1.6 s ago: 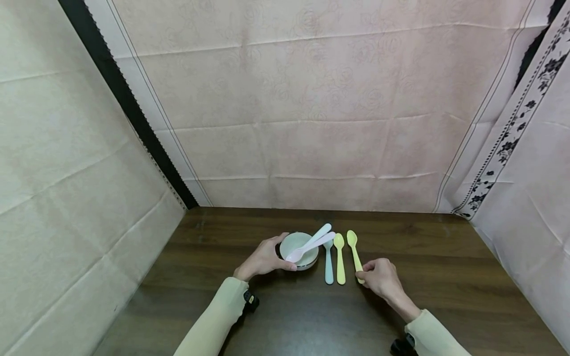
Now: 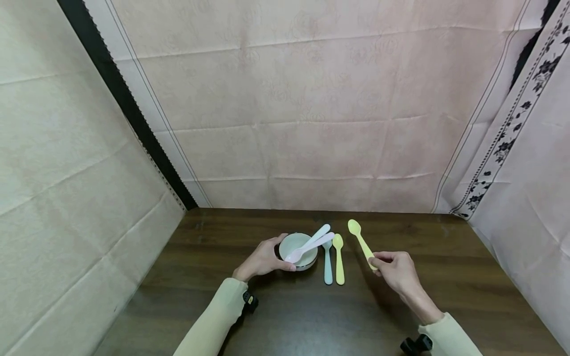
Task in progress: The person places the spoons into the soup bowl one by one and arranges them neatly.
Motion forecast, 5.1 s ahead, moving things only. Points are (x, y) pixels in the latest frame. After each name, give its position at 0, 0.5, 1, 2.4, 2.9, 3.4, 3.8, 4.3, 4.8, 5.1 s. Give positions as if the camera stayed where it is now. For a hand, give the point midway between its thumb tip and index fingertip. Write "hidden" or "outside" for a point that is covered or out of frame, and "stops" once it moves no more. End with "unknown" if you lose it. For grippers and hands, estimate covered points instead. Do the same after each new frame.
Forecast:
yellow plastic spoon: (363, 244) (364, 237) (358, 236) (337, 242) (331, 244) (327, 247) (323, 250) (317, 251) stops
right hand: (368, 258) (371, 251) (368, 247) (353, 244) (348, 244) (342, 247) (336, 247) (330, 247) stops

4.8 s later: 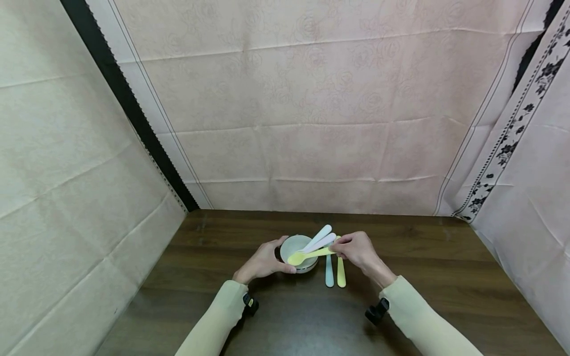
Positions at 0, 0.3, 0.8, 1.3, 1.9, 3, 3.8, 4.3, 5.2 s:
right hand: (329, 248) (329, 247) (329, 243) (329, 243) (332, 248) (339, 265) (339, 272) (339, 275) (339, 278)

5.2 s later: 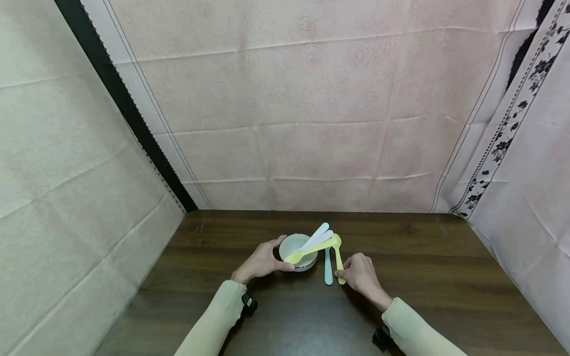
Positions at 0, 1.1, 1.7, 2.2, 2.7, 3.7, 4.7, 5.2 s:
yellow plastic spoon: (338, 259) (338, 259) (343, 257) (349, 253) (351, 248) (354, 240) (346, 238) (339, 241)
right hand: (338, 276) (338, 274) (342, 273) (348, 267) (353, 259) (358, 249) (353, 244) (348, 245)

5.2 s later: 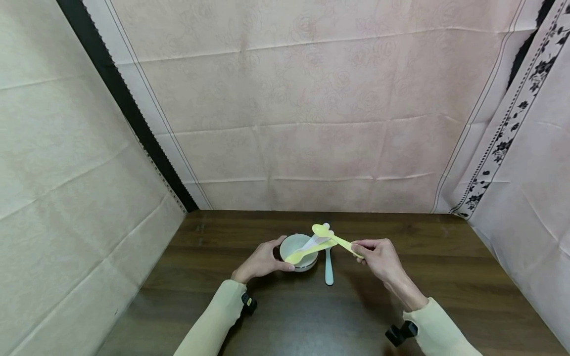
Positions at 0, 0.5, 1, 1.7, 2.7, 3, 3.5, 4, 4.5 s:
yellow plastic spoon: (339, 241) (332, 246) (326, 250) (318, 253) (314, 254) stops
right hand: (349, 245) (343, 247) (337, 248) (329, 249) (325, 251) (326, 251) (331, 247) (332, 247) (333, 252)

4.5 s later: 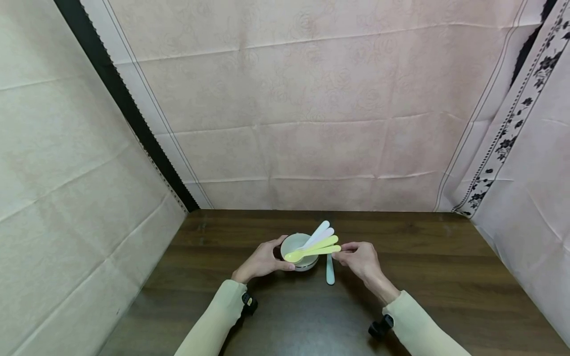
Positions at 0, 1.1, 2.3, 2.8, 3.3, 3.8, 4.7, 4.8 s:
right hand: (334, 252) (331, 270) (328, 277) (328, 277) (326, 278) (326, 276) (335, 270) (336, 269)

